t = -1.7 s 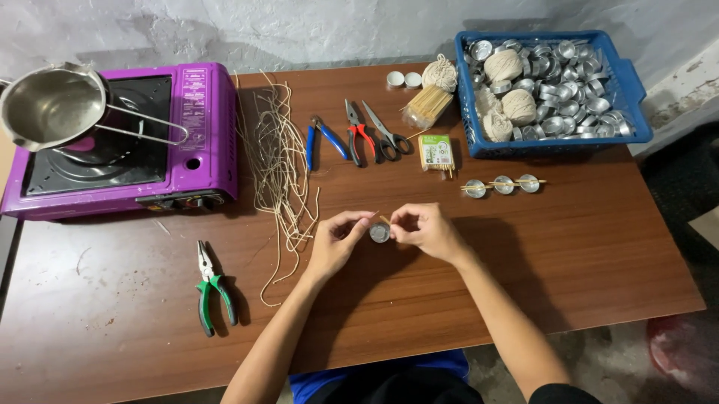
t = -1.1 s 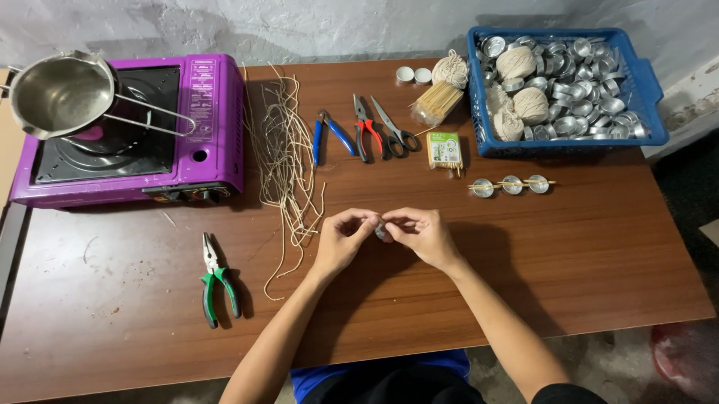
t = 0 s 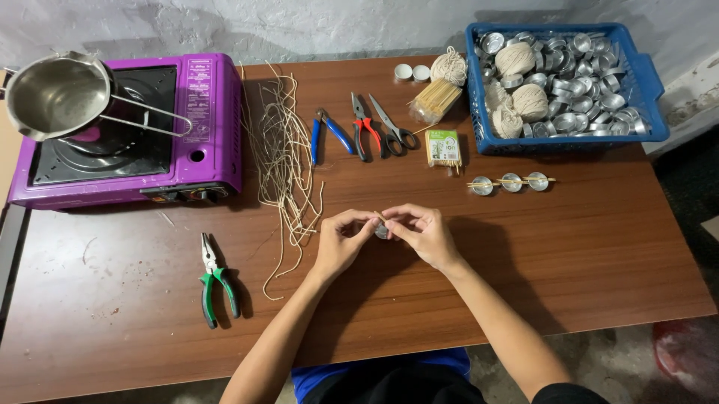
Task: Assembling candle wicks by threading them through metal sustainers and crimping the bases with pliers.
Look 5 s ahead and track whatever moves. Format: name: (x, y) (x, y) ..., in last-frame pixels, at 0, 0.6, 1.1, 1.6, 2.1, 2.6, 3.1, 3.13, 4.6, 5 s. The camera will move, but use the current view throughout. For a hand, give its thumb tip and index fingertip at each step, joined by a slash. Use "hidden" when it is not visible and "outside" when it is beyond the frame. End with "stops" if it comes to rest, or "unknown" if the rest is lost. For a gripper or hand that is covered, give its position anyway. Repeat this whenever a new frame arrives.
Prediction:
short wooden stick: (381, 218) (379, 217) (380, 219) (379, 218) (380, 221) (382, 222) (382, 224) (382, 224) (379, 242) (385, 221)
left hand: (378, 221)/(380, 217) (379, 223)/(379, 218) (389, 221)/(387, 216) (382, 221)/(382, 218) (382, 226)/(382, 221) (383, 226)/(380, 221) (384, 228)/(379, 224) (384, 228)/(380, 223) (377, 240)/(377, 235) (382, 234)/(381, 228)
right hand: (387, 225)/(382, 213) (384, 223)/(380, 215) (385, 226)/(376, 221) (386, 222)/(379, 215) (386, 226)/(383, 224) (385, 224)/(381, 219) (384, 224)/(380, 221) (385, 223)/(380, 221) (383, 238)/(383, 241) (390, 220)/(388, 223)

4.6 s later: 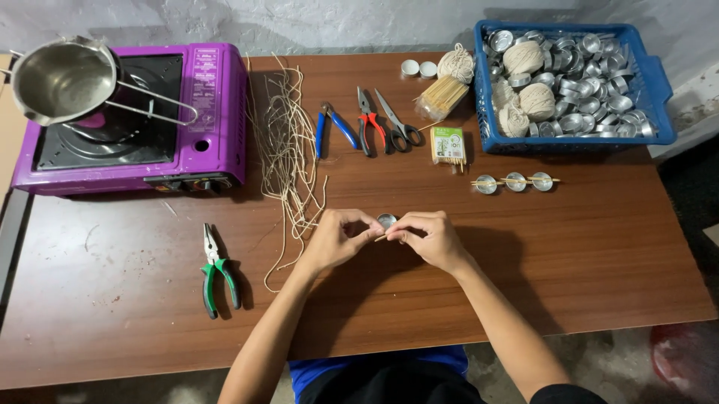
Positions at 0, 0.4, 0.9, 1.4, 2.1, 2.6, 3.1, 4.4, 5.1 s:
short wooden stick: (383, 237) (389, 217) (385, 217) (389, 229) (391, 235) (384, 250) (390, 247) (390, 221) (388, 209)
left hand: (381, 235)/(381, 230) (386, 229)/(385, 223) (377, 224)/(374, 226) (388, 235)/(383, 231) (386, 236)/(381, 242) (388, 244)/(378, 258) (390, 247)/(384, 259) (384, 225)/(380, 226) (386, 224)/(383, 209)
right hand: (387, 233)/(387, 236) (394, 215)/(392, 219) (392, 215)/(390, 215) (393, 230)/(391, 229) (393, 238)/(395, 227) (390, 246)/(392, 243) (403, 247)/(395, 246) (395, 223)/(392, 220) (394, 219)/(389, 207)

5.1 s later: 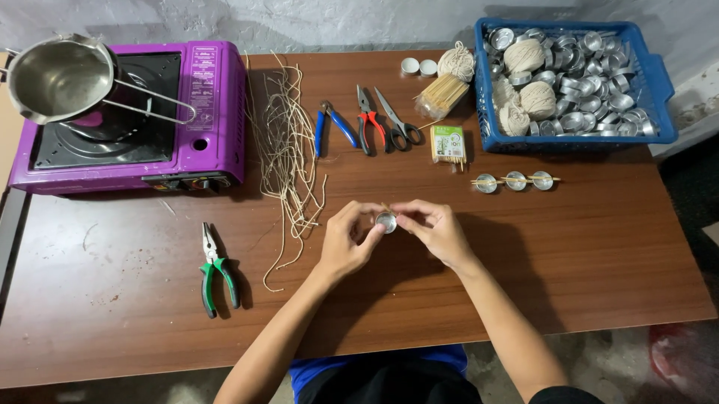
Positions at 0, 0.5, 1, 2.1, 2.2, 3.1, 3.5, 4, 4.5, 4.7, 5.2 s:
short wooden stick: (388, 209) (380, 212) (342, 191) (358, 195) (360, 192) (379, 205) stops
red and black needle-nose pliers: (368, 118) (368, 118) (368, 118) (379, 137) (403, 162) (398, 226) stops
left hand: (385, 223)/(383, 209) (384, 216)/(384, 213) (345, 197)/(347, 197) (357, 200)/(357, 193) (358, 196)/(358, 190) (381, 209)/(382, 209) stops
right hand: (393, 218)/(388, 206) (384, 226)/(385, 206) (387, 186)/(396, 174) (401, 142)/(403, 159) (424, 157)/(415, 179) (405, 237)/(413, 247) (405, 241)/(413, 242) stops

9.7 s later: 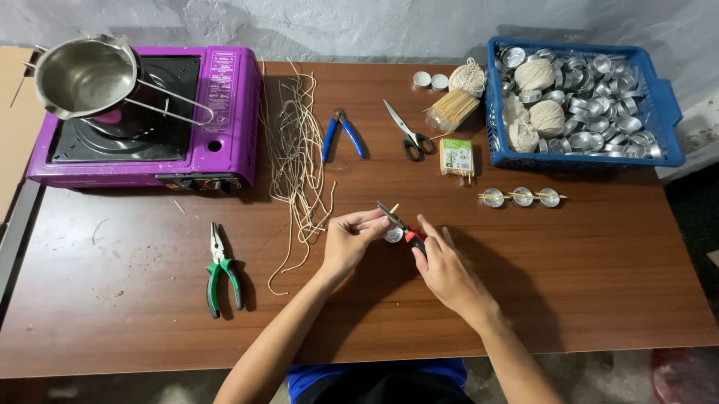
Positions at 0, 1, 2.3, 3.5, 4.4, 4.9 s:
short wooden stick: (391, 211) (391, 212) (390, 212) (386, 209) (381, 207) (367, 203)
red and black needle-nose pliers: (408, 235) (408, 235) (407, 234) (419, 226) (435, 221) (432, 225)
left hand: (393, 222)/(386, 209) (392, 222)/(385, 210) (391, 223)/(383, 210) (389, 218)/(384, 207) (377, 212)/(380, 209) (360, 205)/(365, 199)
right hand: (409, 249)/(425, 254) (409, 252)/(424, 254) (406, 252)/(422, 253) (421, 241)/(432, 246) (428, 244)/(445, 238) (432, 251)/(448, 227)

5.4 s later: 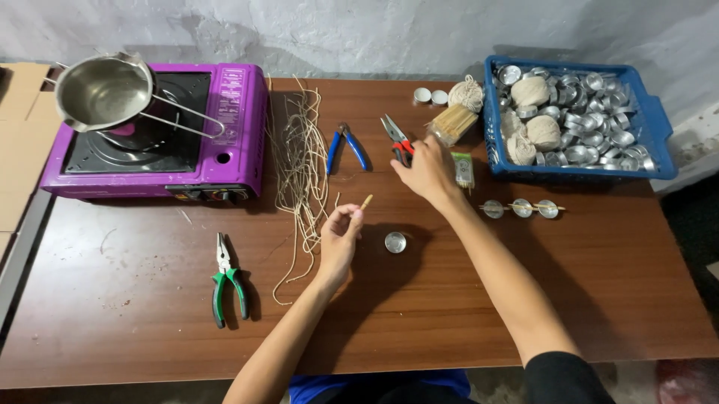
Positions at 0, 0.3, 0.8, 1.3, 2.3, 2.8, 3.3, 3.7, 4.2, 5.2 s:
short wooden stick: (365, 204) (364, 203) (370, 207) (396, 230) (415, 211) stops
red and black needle-nose pliers: (401, 145) (379, 134) stops
black-handled scissors: (412, 147) (412, 147) (412, 147) (412, 147) (412, 147) (412, 147) (409, 141) (420, 136) (405, 225) (388, 235)
long waxed wick string: (336, 205) (336, 205) (336, 205) (336, 205) (345, 198) (351, 204) (362, 201) (362, 201) (375, 195) (374, 200)
left hand: (359, 210)/(361, 207) (359, 211)/(358, 211) (364, 214)/(363, 209) (398, 234)/(388, 222) (339, 215)/(328, 208) (346, 215)/(338, 211) (356, 211)/(360, 205) (356, 212)/(357, 207) (365, 211)/(365, 210) (372, 216)/(378, 216)
right hand: (395, 166)/(414, 154) (371, 152)/(393, 141) (398, 165)/(395, 163) (406, 232)/(403, 225) (426, 217)/(429, 209) (426, 181)/(428, 173) (415, 163)/(423, 150) (417, 164)/(426, 148) (402, 253)/(395, 247) (377, 262)/(382, 262)

